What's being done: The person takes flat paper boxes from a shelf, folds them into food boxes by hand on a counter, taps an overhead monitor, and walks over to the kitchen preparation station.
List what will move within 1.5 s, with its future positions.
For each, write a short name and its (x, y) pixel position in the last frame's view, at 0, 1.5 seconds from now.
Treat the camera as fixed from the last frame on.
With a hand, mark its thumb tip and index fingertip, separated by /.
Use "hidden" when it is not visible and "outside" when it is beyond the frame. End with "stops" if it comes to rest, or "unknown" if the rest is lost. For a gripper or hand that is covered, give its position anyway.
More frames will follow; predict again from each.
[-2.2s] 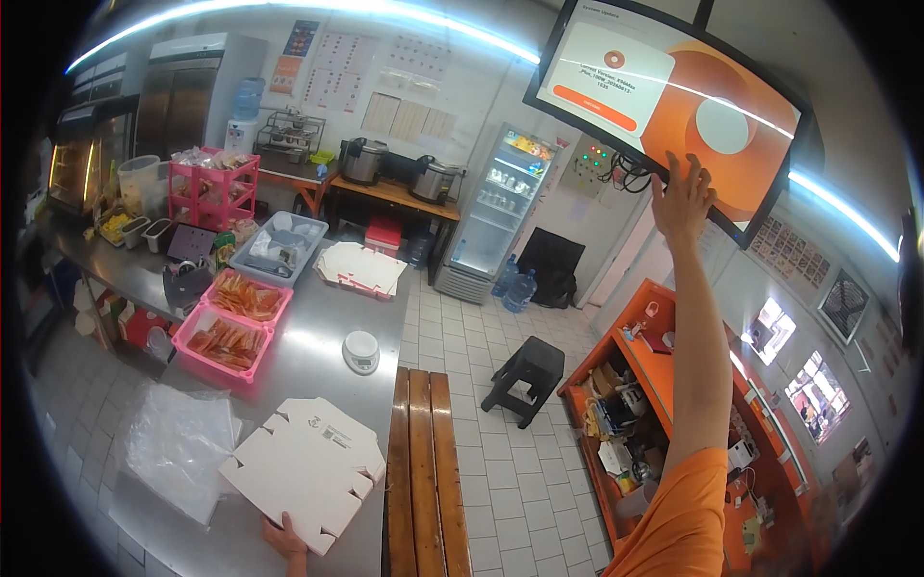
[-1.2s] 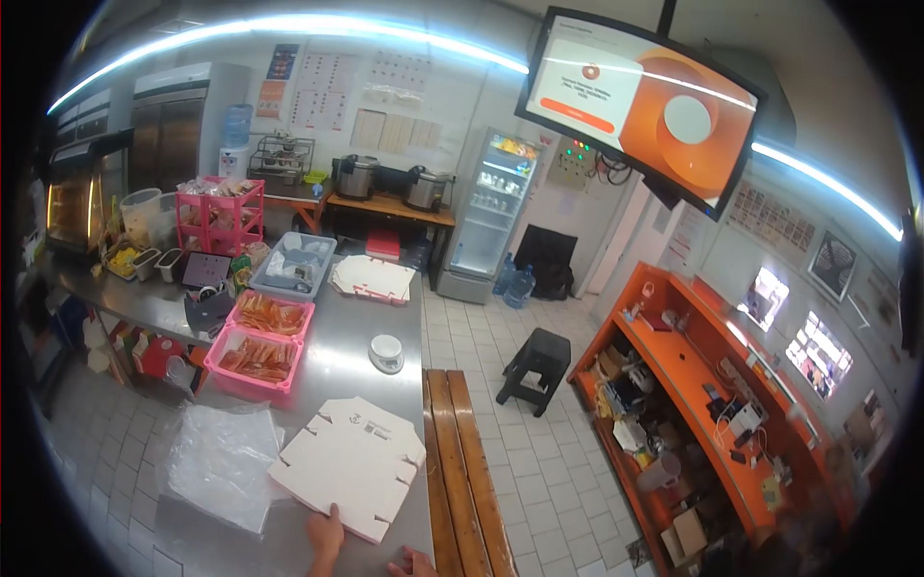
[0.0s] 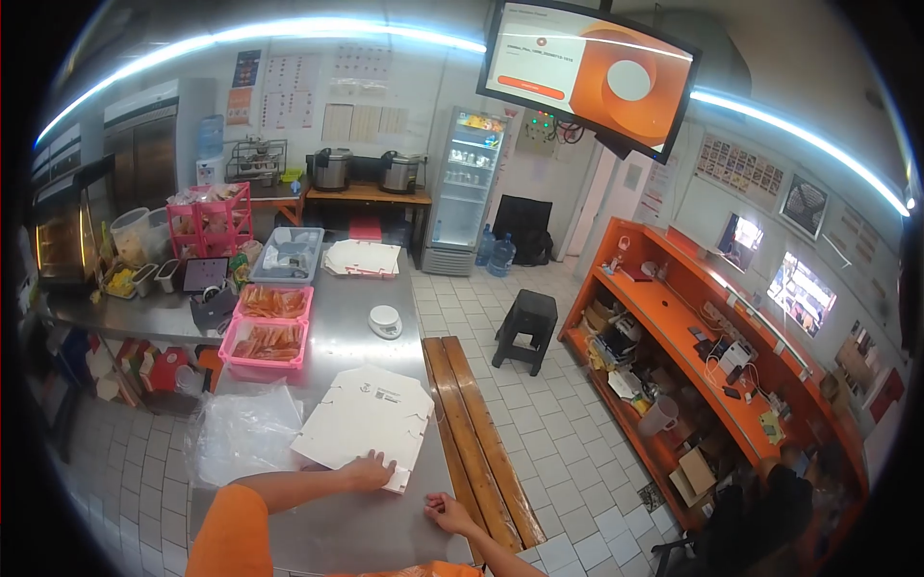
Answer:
large stack of flat paper boxes: (367, 426) (366, 400)
left hand: (381, 479)/(394, 460) (403, 416)/(404, 406)
right hand: (425, 510)/(433, 496) (425, 467)/(433, 451)

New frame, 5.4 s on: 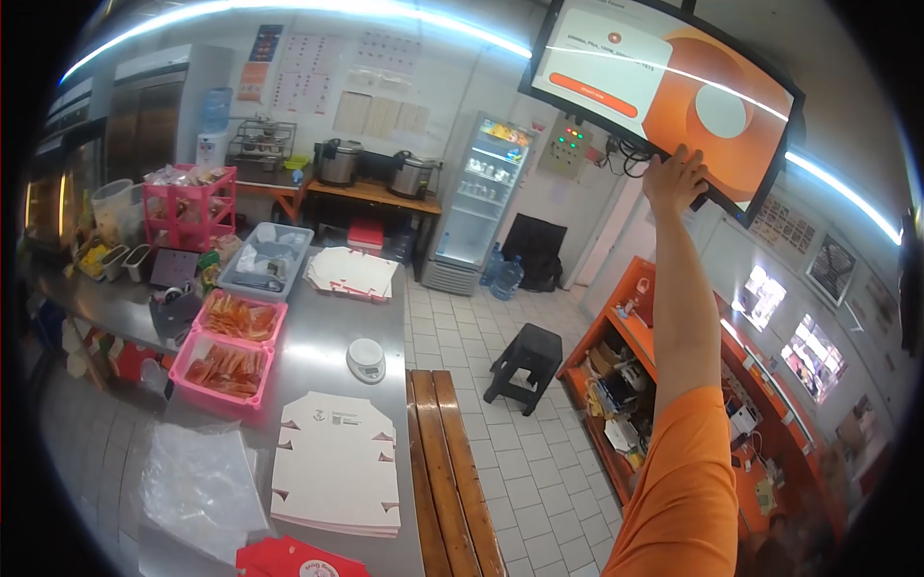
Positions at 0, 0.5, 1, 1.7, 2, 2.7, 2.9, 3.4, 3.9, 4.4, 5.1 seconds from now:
small bunch of flat red-and-white boxes: (303, 563) (303, 563) (303, 563) (308, 559) (352, 561) (351, 559) (347, 572) outside outside outside (327, 569)

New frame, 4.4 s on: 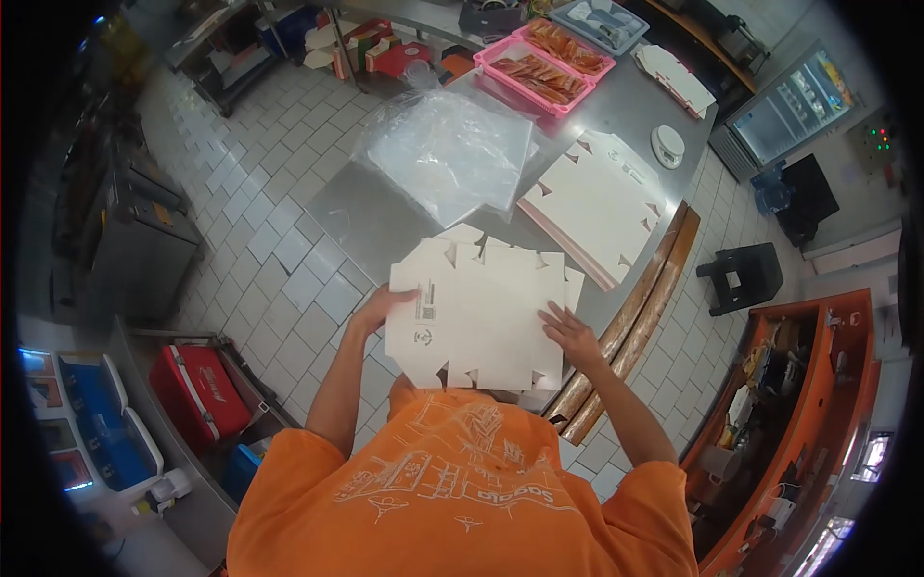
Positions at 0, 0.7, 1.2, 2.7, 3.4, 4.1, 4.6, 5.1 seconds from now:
small bunch of flat red-and-white boxes: (481, 310) (500, 292) (500, 288) (477, 324) (497, 307) (472, 323) (467, 323) (467, 330)
left hand: (417, 286)/(422, 285) (417, 307)/(416, 280) (438, 289)/(432, 264) (533, 286)/(561, 251) (462, 292)/(424, 254) (459, 269)/(473, 247) (489, 276)/(496, 257) (461, 297)/(482, 278)
right hand: (557, 336)/(546, 333) (581, 328)/(608, 302) (558, 337)/(571, 323) (541, 303)/(542, 296) (578, 295)/(590, 288) (506, 301)/(514, 282) (509, 286)/(512, 274) (501, 297)/(502, 289)

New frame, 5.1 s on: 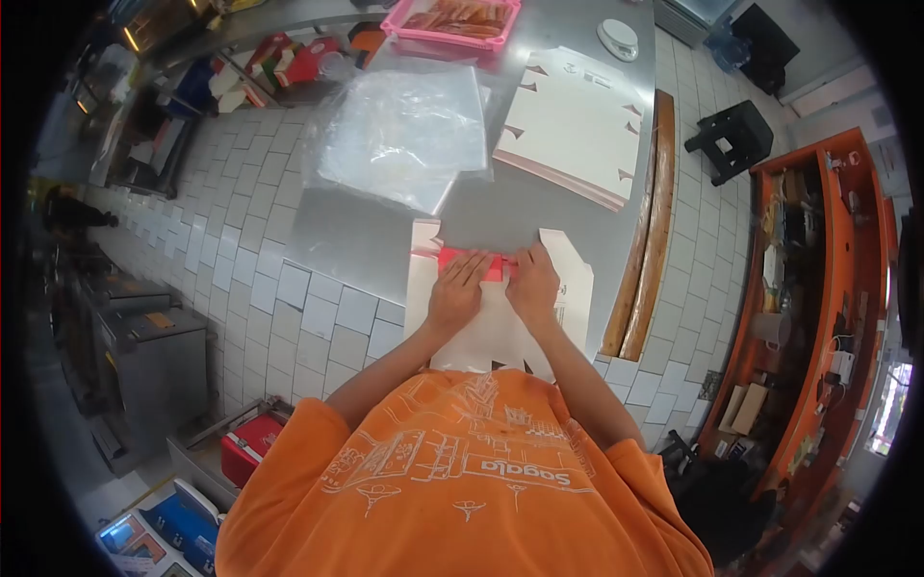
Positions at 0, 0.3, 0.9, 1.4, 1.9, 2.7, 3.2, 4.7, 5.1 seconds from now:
small bunch of flat red-and-white boxes: (495, 306) (490, 302) (502, 301) (604, 137) (591, 123) (583, 115) stops
red paper food box: hidden hidden hidden hidden hidden (662, 14) (582, 272) (658, 272) (676, 295)
left hand: (476, 280)/(490, 253) (425, 235)/(434, 195) (444, 259)/(441, 241) (510, 121)/(513, 110) (572, 157)/(582, 104) (597, 86)/(604, 65) (532, 237)/(581, 210) (610, 302)/(613, 271) (624, 314)/(618, 309)
right hand: (516, 265)/(515, 257) (485, 261)/(482, 252) (484, 261)/(480, 254) (717, 380)/(727, 377) (582, 454)/(589, 459) (647, 376)/(679, 369) (607, 359)/(570, 351) (685, 363)/(688, 335) (642, 348)/(649, 320)

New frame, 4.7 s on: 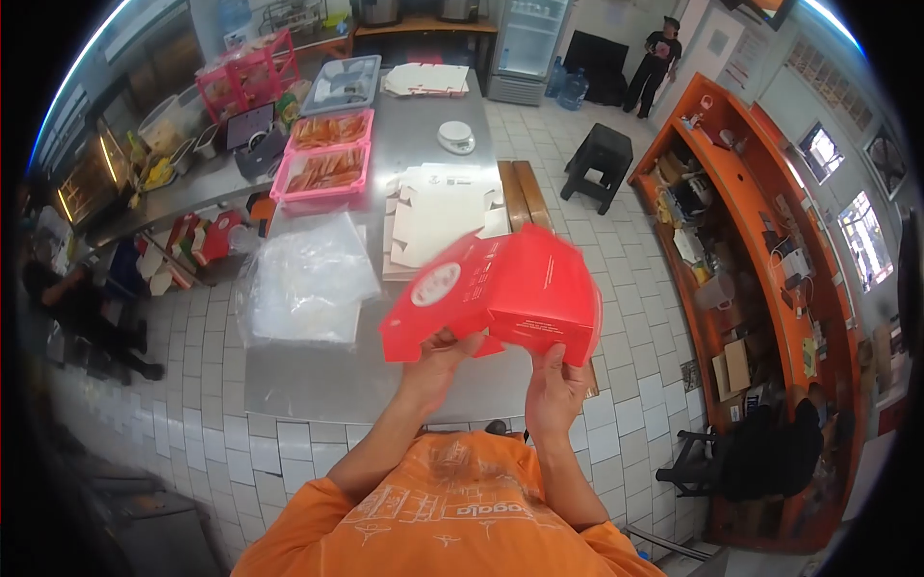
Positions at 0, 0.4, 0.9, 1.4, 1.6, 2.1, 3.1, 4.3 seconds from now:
red paper food box: (498, 296) (525, 304) (486, 402) (404, 287) (417, 328) (418, 361) (492, 290) (496, 299)
left hand: (475, 334)/(470, 313) (487, 336)/(486, 337) (425, 333)/(444, 335) (418, 325)/(402, 304) (388, 312)/(398, 292) (406, 337)/(409, 307) (428, 342)/(450, 320) (458, 348)/(472, 343)
right hand: (557, 345)/(550, 326) (521, 355)/(520, 334) (512, 365)/(517, 342) (441, 387)/(447, 368) (436, 417)/(438, 378) (451, 375)/(435, 327) (535, 342)/(520, 326) (504, 350)/(497, 330)

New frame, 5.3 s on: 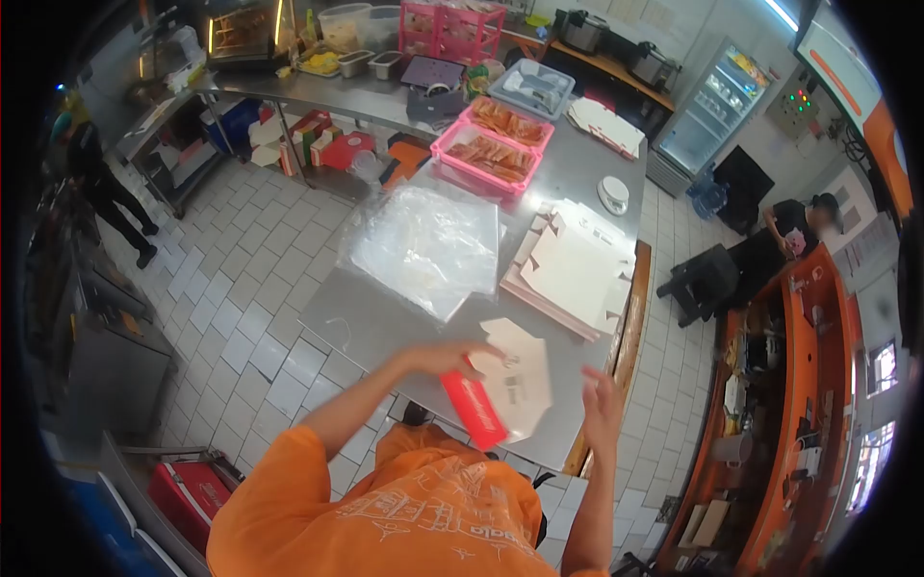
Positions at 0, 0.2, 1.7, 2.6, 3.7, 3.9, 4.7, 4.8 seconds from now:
red paper food box: (494, 387) (479, 365) (476, 337) stops
red paper food box: hidden hidden (600, 301) (632, 431) (692, 444) (676, 439) (610, 485) (619, 483)
left hand: (486, 382)/(507, 358) (475, 337)/(484, 324) (565, 346)/(564, 324) (623, 463)/(632, 445) (657, 406)/(666, 429) (635, 424)/(635, 419) (648, 417)/(663, 422) (633, 400)/(647, 406)
right hand: (591, 385)/(591, 373) (556, 308)/(571, 287) (634, 430)/(696, 425) (656, 488)/(683, 468) (673, 491)/(673, 473) (657, 480)/(656, 464) (655, 476)/(664, 467) (661, 477)/(678, 464)

